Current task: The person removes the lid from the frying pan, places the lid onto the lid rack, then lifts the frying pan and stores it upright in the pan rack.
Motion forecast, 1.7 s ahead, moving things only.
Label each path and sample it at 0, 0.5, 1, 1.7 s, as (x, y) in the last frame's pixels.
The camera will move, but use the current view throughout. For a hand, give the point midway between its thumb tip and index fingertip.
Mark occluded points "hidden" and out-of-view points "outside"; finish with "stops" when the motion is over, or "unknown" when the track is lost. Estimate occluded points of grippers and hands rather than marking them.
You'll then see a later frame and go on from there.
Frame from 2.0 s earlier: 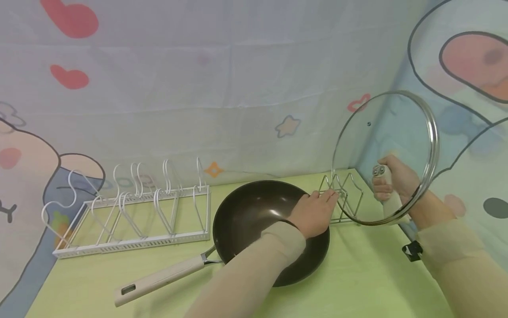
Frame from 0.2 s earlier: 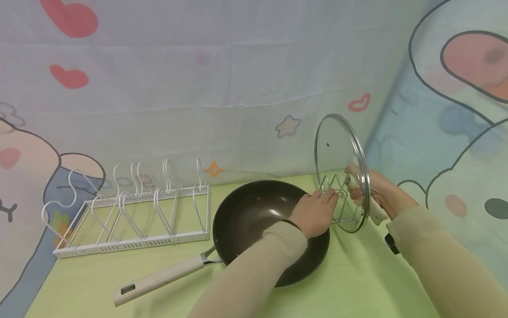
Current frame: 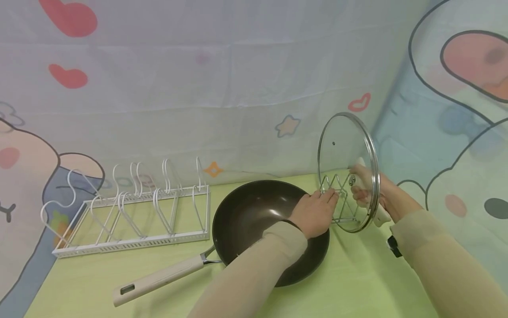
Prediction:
left hand: (328, 198) (328, 198) (327, 202) (317, 208)
right hand: (342, 174) (342, 170) (344, 170) (366, 157)

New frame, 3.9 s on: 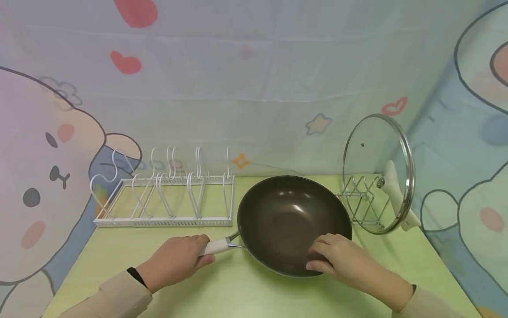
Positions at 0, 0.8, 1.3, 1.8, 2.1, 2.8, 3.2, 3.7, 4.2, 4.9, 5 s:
white frying pan with dark interior: (294, 226) (293, 226) (294, 217) (293, 209) (292, 207) (288, 203) (288, 203) (286, 201) (283, 200) (279, 200) (279, 201)
left hand: (210, 247) (210, 250) (215, 247) (224, 250) (228, 257) (238, 256) (241, 259) (247, 260) (260, 268) (280, 273) (283, 274)
right hand: (303, 254) (302, 272) (307, 259) (313, 244) (316, 239) (318, 230) (317, 227) (318, 222) (318, 216) (319, 208) (319, 208)

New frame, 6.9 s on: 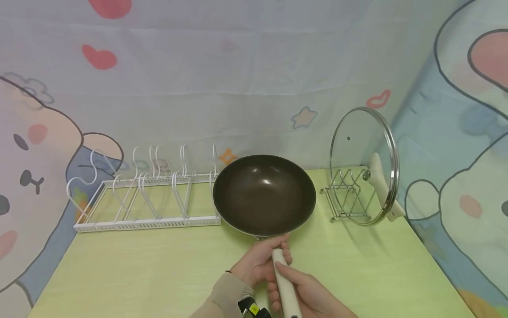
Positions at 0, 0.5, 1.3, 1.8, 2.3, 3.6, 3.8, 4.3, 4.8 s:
right hand: (269, 261) (272, 261) (271, 262) (270, 263) (270, 264) (273, 269) stops

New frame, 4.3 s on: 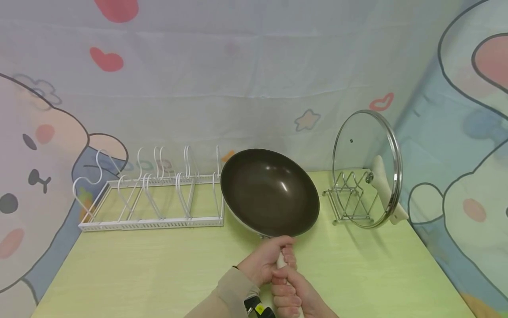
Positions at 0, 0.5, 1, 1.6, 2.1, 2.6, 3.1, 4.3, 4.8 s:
white frying pan with dark interior: (270, 194) (265, 189) (261, 185) (257, 182) (255, 181) (252, 177) (251, 177) (253, 168) (248, 158)
left hand: (287, 238) (285, 235) (282, 233) (278, 230) (274, 228) (268, 223) (269, 229) (274, 231) (269, 228)
right hand: (278, 272) (278, 270) (279, 266) (276, 263) (274, 261) (270, 260) (269, 258) (274, 265) (267, 266)

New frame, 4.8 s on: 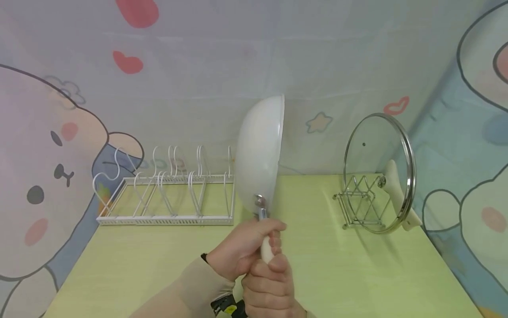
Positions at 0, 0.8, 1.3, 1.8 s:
white frying pan with dark interior: (259, 158) (244, 143) (232, 133) (218, 126)
left hand: (278, 228) (261, 219) (249, 211) (239, 207)
right hand: (275, 264) (257, 259) (244, 255) (233, 254)

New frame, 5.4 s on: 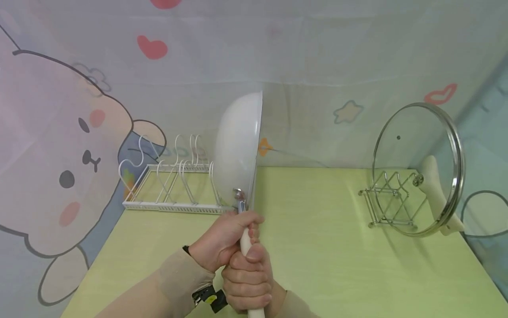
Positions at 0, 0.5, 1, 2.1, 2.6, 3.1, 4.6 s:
left hand: (257, 220) (257, 220) (257, 219) (250, 212) (248, 217) stops
right hand: (254, 258) (254, 257) (253, 256) (238, 244) (236, 248) (235, 253) (229, 261)

